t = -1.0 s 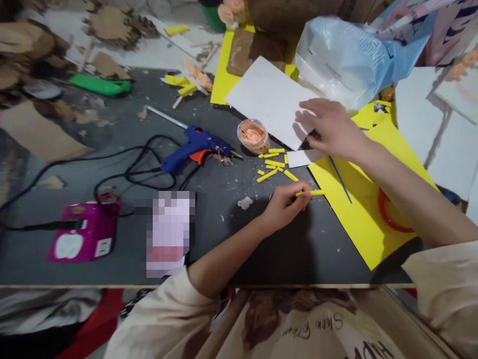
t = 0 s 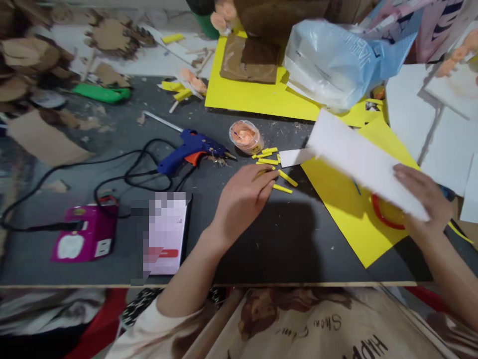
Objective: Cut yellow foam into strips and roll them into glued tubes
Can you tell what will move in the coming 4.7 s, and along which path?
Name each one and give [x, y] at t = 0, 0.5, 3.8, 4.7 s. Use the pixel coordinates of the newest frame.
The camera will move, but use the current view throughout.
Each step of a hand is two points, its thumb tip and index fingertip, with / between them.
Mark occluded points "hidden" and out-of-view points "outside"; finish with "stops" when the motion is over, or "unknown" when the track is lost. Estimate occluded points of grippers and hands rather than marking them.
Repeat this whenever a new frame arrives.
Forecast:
long yellow foam tube: [282, 188] hidden [267, 161] hidden
white foam board: [277, 157] [295, 213] [294, 238] [294, 238]
blue and black utility knife: hidden hidden [391, 206] [389, 193]
small white foam strip: [297, 157] [297, 157] [297, 157] [302, 140]
left hand: [273, 182]/[281, 178] [265, 200]/[264, 184] [289, 199]/[285, 171] [303, 175]/[305, 156]

